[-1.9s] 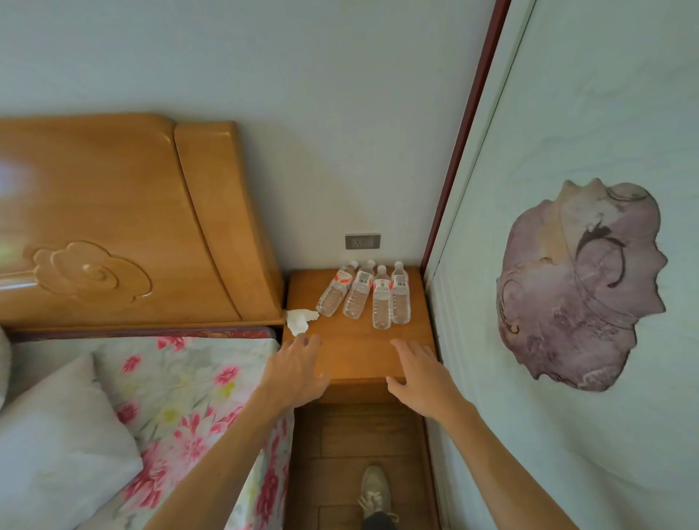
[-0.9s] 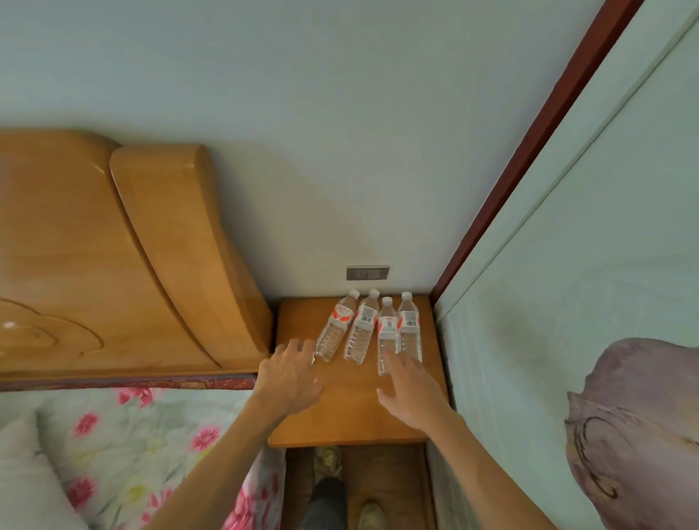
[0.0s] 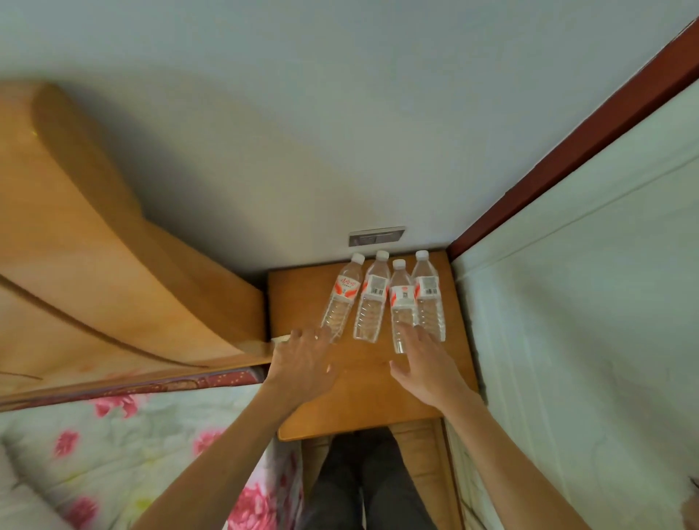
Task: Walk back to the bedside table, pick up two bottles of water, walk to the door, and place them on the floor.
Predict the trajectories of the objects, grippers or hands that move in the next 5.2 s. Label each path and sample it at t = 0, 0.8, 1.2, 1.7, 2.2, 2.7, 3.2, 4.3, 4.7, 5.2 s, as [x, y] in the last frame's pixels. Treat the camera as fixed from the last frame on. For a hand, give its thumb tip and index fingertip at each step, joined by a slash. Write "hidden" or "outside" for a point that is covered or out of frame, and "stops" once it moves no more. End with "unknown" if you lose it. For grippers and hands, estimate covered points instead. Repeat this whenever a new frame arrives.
clear water bottle with red-white label: [342, 298] [342, 298] [346, 291] [345, 293] [327, 314] [321, 317] [321, 306] outside hidden hidden
clear water bottle with peeling label: [372, 298] [372, 298] [372, 294] [372, 295] [368, 302] [382, 304] [396, 287] [59, 255] hidden hidden
left hand: [340, 355]/[330, 321] [357, 314]/[333, 291] [358, 303]/[334, 285] [359, 308]/[333, 288] [342, 321]/[317, 308] [338, 331]/[306, 301] [342, 332]/[299, 290] unknown
right hand: [385, 357]/[395, 317] [361, 310]/[385, 284] [356, 292]/[389, 278] [354, 295]/[389, 280] [350, 302]/[384, 281] [361, 306]/[402, 268] [379, 313]/[417, 247] unknown

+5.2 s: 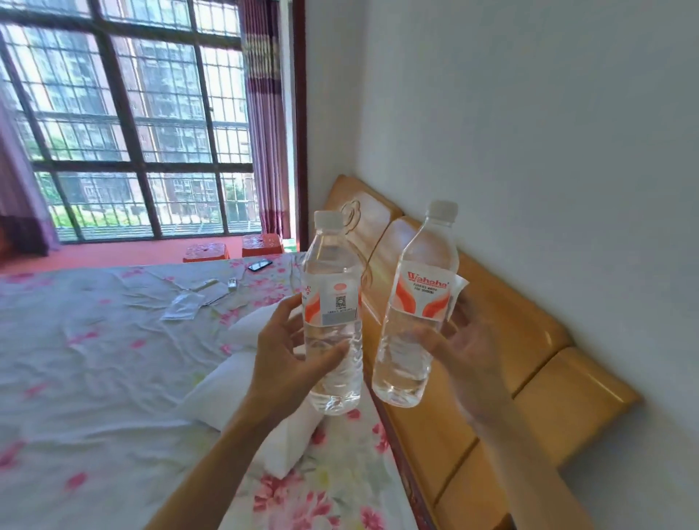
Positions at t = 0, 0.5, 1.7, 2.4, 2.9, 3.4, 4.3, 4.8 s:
clear water bottle with red-white label: [332, 315] [108, 302] outside hidden hidden hidden hidden hidden
clear water bottle with peeling label: [418, 306] [238, 281] outside hidden hidden hidden hidden hidden
left hand: [353, 348]/[323, 297] [123, 340]/[101, 283] outside unknown
right hand: [405, 331]/[424, 286] [217, 306]/[251, 264] outside unknown

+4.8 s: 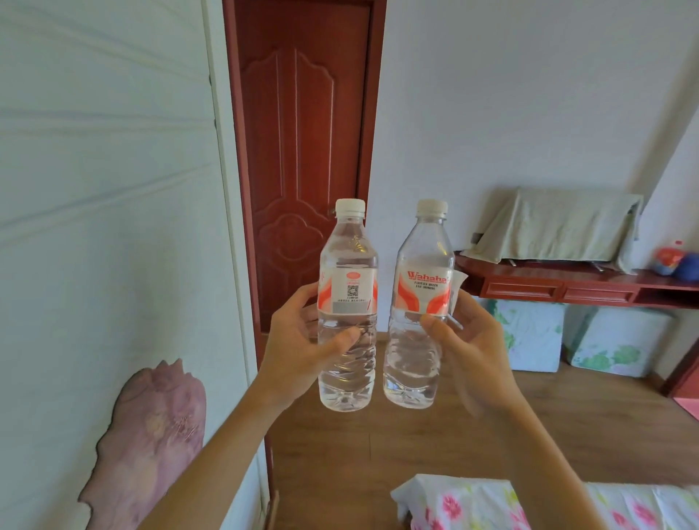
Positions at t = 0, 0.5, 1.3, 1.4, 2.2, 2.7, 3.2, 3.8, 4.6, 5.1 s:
clear water bottle with red-white label: [347, 306] [340, 263] [356, 214] [358, 213] [364, 193] [360, 185] [351, 174] [328, 178] [276, 170] [242, 171]
clear water bottle with peeling label: [421, 305] [400, 259] [395, 217] [393, 217] [390, 188] [384, 185] [372, 177] [346, 176] [291, 165] [254, 164]
left hand: [361, 329]/[337, 284] [348, 277]/[337, 249] [360, 225]/[353, 206] [362, 224]/[356, 206] [367, 197]/[362, 189] [363, 189]/[357, 183] [356, 178]/[349, 172] [332, 183]/[327, 176] [279, 176]/[274, 167] [247, 176]/[239, 169]
right hand: [423, 320]/[422, 287] [400, 265]/[402, 246] [396, 218]/[395, 210] [395, 218]/[394, 212] [390, 189]/[391, 184] [385, 186]/[384, 181] [372, 177]/[372, 175] [345, 175]/[345, 173] [292, 165]/[289, 163] [256, 165]/[251, 161]

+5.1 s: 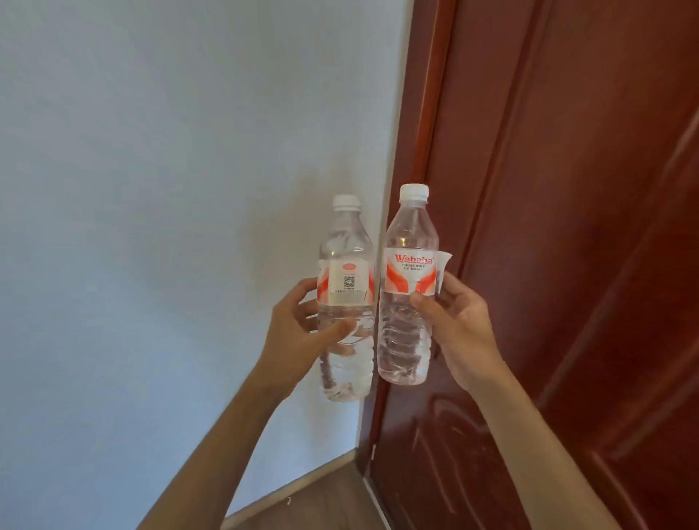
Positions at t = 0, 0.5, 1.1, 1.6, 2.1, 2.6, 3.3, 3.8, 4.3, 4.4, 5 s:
clear water bottle with red-white label: [346, 298] [253, 310] [109, 332] outside outside outside hidden hidden outside outside outside
clear water bottle with peeling label: [408, 285] [327, 276] [190, 280] [31, 301] outside outside outside outside outside outside outside
left hand: [349, 327]/[339, 288] [267, 330]/[240, 299] [129, 349]/[90, 326] outside outside outside unknown
right hand: [409, 298]/[410, 268] [333, 283]/[322, 266] [192, 282]/[183, 266] [22, 306]/[32, 289] outside outside outside outside outside outside outside

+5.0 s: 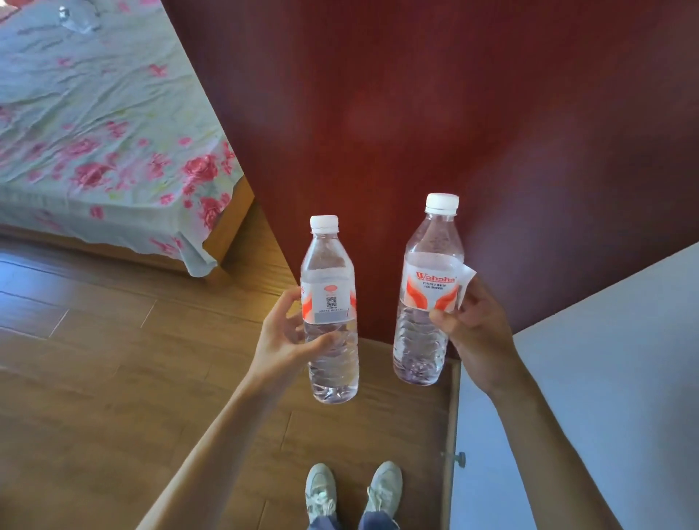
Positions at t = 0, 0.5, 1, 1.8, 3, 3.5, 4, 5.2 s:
clear water bottle with red-white label: [329, 310] [345, 347] [339, 375] [354, 385] [365, 372] [364, 370] stops
clear water bottle with peeling label: [428, 291] [388, 340] [373, 371] [381, 380] [377, 375] stops
left hand: [349, 335]/[323, 298] [352, 369]/[338, 338] [346, 394]/[337, 370] [358, 403]/[353, 377] [366, 382]/[363, 365] [365, 378]/[364, 360] [364, 374]/[361, 358] [359, 374]/[359, 351]
right hand: [416, 312]/[433, 278] [392, 374]/[404, 339] [378, 400]/[389, 373] [384, 405]/[395, 380] [382, 386]/[385, 365] [379, 383]/[383, 364] stops

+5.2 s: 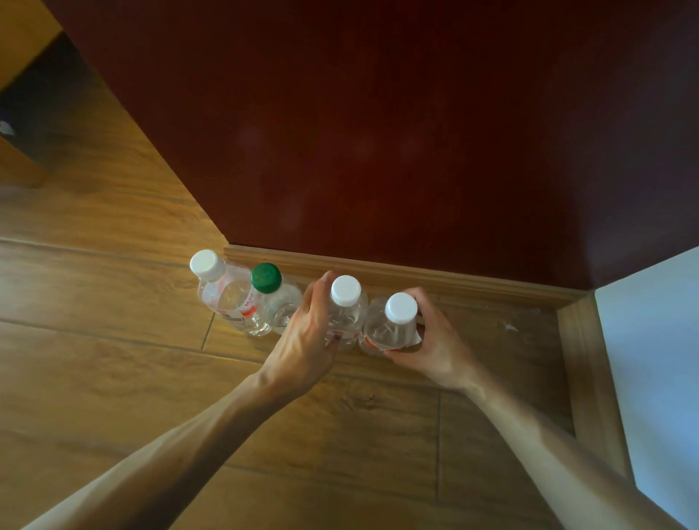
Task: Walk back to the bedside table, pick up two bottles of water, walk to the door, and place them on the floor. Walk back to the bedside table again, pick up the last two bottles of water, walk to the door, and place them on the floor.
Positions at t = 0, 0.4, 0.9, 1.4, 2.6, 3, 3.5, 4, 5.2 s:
left hand: [338, 337]/[333, 273] [341, 341]/[334, 272] [313, 425]/[300, 355] outside unknown
right hand: [385, 354]/[394, 308] [381, 350]/[392, 299] [410, 426]/[416, 363] outside unknown

